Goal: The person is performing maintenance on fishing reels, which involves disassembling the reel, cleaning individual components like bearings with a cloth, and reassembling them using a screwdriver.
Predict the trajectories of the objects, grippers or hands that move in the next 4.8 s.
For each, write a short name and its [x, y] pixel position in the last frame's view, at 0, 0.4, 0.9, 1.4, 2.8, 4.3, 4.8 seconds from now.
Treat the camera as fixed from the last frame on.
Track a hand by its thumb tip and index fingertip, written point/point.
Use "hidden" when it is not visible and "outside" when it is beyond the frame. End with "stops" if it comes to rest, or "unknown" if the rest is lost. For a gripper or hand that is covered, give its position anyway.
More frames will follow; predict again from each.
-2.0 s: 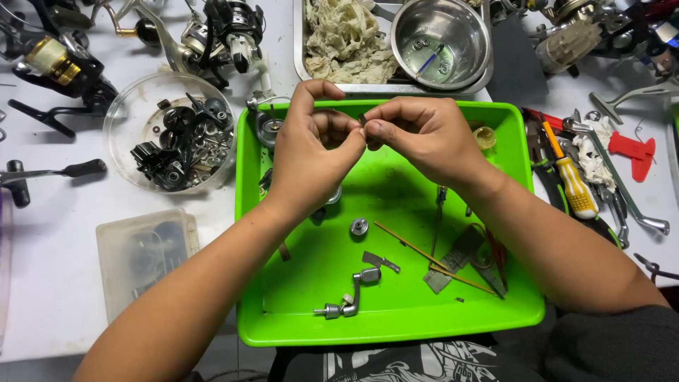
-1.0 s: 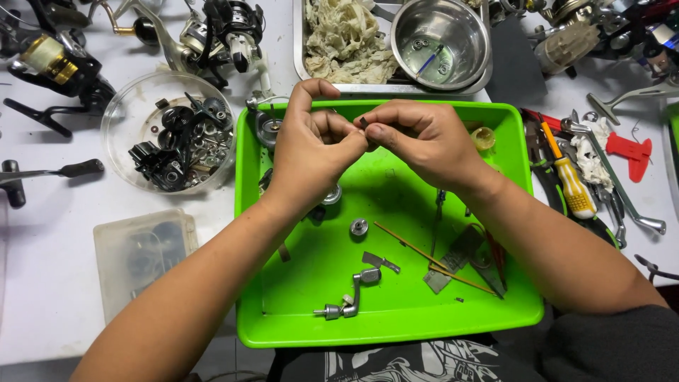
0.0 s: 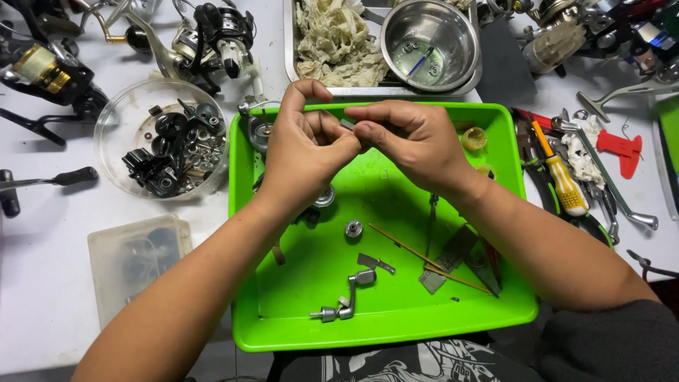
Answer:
tiny dark metal reel part: [355, 128] [354, 126] [354, 126] [364, 122] [456, 92] hidden hidden
small gray sandpaper strip: [348, 124] [353, 123] [354, 124] [358, 129] [388, 176] stops
left hand: [353, 137]/[331, 96] [353, 135]/[329, 96] [350, 132]/[323, 93] [349, 134]/[321, 99] [361, 105]/[372, 58] [305, 156]/[313, 141] [293, 153]/[304, 133]
right hand: [365, 123]/[354, 107] [365, 125]/[355, 101] [361, 130]/[352, 98] [373, 112]/[365, 86] [453, 102]/[453, 90] [438, 44]/[415, 36] [441, 19]/[426, 8]

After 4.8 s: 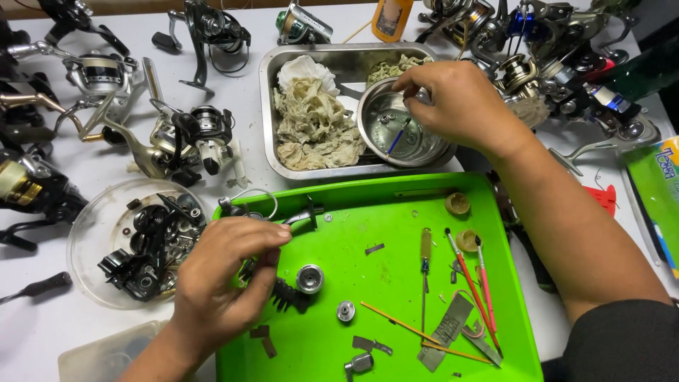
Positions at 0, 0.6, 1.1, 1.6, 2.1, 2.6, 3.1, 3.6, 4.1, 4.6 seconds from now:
stained crumpled cloth: [314, 115] [314, 115] [327, 117] [320, 118] [324, 132] [330, 149] [344, 170] [348, 158] [338, 159] [349, 168]
tiny dark metal reel part: hidden hidden hidden [398, 89] [341, 108] hidden hidden hidden hidden hidden
left hand: [273, 256]/[283, 239] [311, 133]/[318, 113] [312, 127]/[332, 122] [306, 104]/[311, 96] [303, 130]/[307, 116] [322, 136]/[322, 122] [339, 151]/[344, 125] [328, 147]/[328, 113] [334, 145]/[324, 103] [341, 150]/[340, 122]
right hand: [411, 98]/[395, 88] [405, 74]/[402, 80] [412, 92]/[406, 93] [404, 93]/[396, 89] [346, 117]/[336, 103] [338, 143]/[335, 122] [343, 154]/[346, 142] [349, 145]/[345, 138] [347, 147]/[339, 122] [343, 149]/[343, 146]

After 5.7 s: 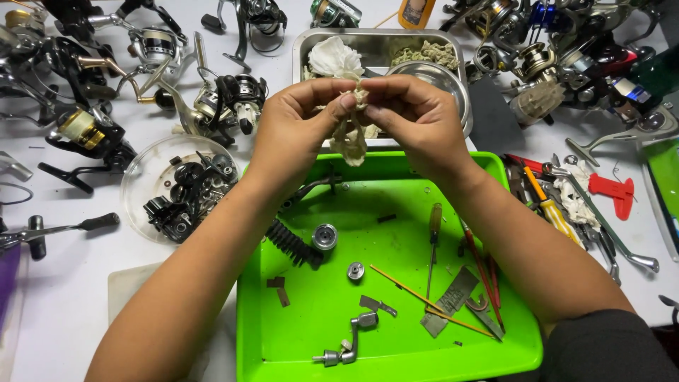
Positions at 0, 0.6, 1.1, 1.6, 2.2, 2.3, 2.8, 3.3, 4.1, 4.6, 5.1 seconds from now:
stained crumpled cloth: [351, 127] [357, 122] [364, 132] [362, 134] [356, 120] [359, 126] [363, 125] [348, 109] [349, 112] [348, 132] [357, 130]
left hand: [357, 96]/[356, 82] [364, 101]/[360, 80] [378, 112]/[379, 94] [376, 109]/[377, 93] [348, 97]/[350, 80] [359, 97]/[358, 83] [361, 101]/[359, 84] [348, 89]/[348, 71] [335, 85]/[337, 79] [344, 97]/[346, 94] [351, 102]/[355, 92]
right hand: [368, 111]/[368, 86] [369, 112]/[371, 99] [372, 115]/[379, 106] [372, 114]/[378, 102] [373, 114]/[372, 90] [368, 115]/[369, 91] [372, 115]/[373, 93] [357, 117]/[357, 87] [360, 104]/[356, 97] [354, 107]/[353, 92] [367, 96]/[361, 98]

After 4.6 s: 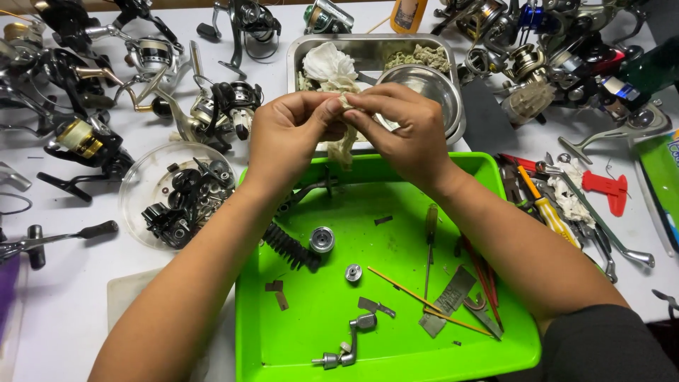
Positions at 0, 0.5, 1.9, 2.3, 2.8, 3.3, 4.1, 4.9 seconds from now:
stained crumpled cloth: [343, 135] [352, 133] [342, 110] [344, 122] stops
tiny dark metal reel part: hidden hidden [367, 93] [359, 97] [365, 120] [376, 149] [392, 193] [400, 217]
left hand: [338, 100]/[340, 97] [345, 105]/[349, 95] [321, 99]/[333, 76] [356, 112]/[360, 79] [341, 104]/[347, 89] [354, 117]/[345, 82] [368, 143]/[380, 126] [381, 176]/[405, 151]
right hand: [349, 110]/[347, 95] [361, 99]/[355, 101] [374, 95]/[370, 87] [370, 100]/[357, 101] [376, 112]/[370, 122] [369, 103]/[358, 79] [393, 194]/[399, 188] [428, 239]/[465, 254]

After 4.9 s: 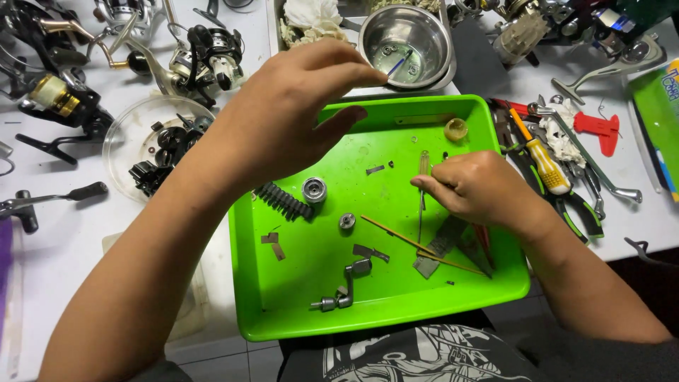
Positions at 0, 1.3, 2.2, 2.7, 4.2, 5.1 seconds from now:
round metal reel cap: [347, 222] [347, 222] [347, 222] [347, 222] [350, 187] [367, 175]
left hand: [361, 107]/[384, 75] [287, 127]/[287, 119] [283, 145]/[293, 124] [274, 137]/[280, 117] [340, 191]/[352, 149] [367, 191]/[378, 157]
right hand: [417, 184]/[454, 196] [437, 154]/[401, 137] [427, 121]/[402, 128] [461, 100]/[429, 95] [346, 194]/[347, 174] [458, 171]/[444, 154]

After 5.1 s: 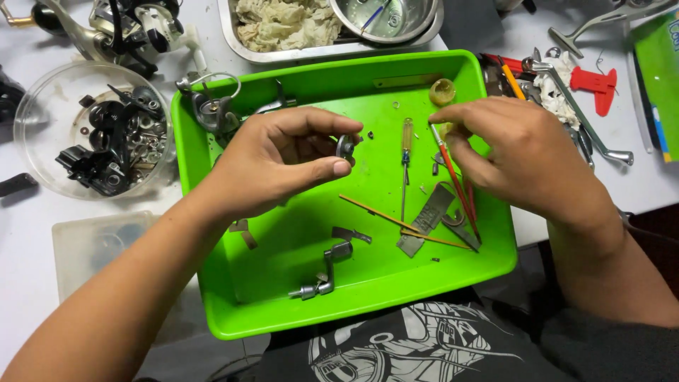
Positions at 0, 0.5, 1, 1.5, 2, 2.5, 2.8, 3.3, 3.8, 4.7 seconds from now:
yellow screwdriver with orange shaft: [526, 104] [526, 104] [531, 109] outside [398, 52] [387, 70] [389, 69] [386, 71] [387, 81] [387, 72]
round metal reel cap: [346, 150] [306, 122] [272, 86] [277, 84] [289, 96] [296, 98] stops
left hand: [346, 172]/[358, 130] [301, 127]/[321, 109] [276, 101]/[280, 63] [275, 101]/[282, 58] [287, 113]/[293, 75] [297, 121]/[299, 76] stops
right hand: [450, 141]/[434, 121] [580, 73]/[564, 53] [532, 131]/[544, 116] [567, 25]/outside [407, 86]/[403, 55] [399, 102]/[388, 68] [400, 101]/[392, 69] [401, 102]/[395, 74] [399, 103]/[385, 84] [391, 95]/[390, 75]

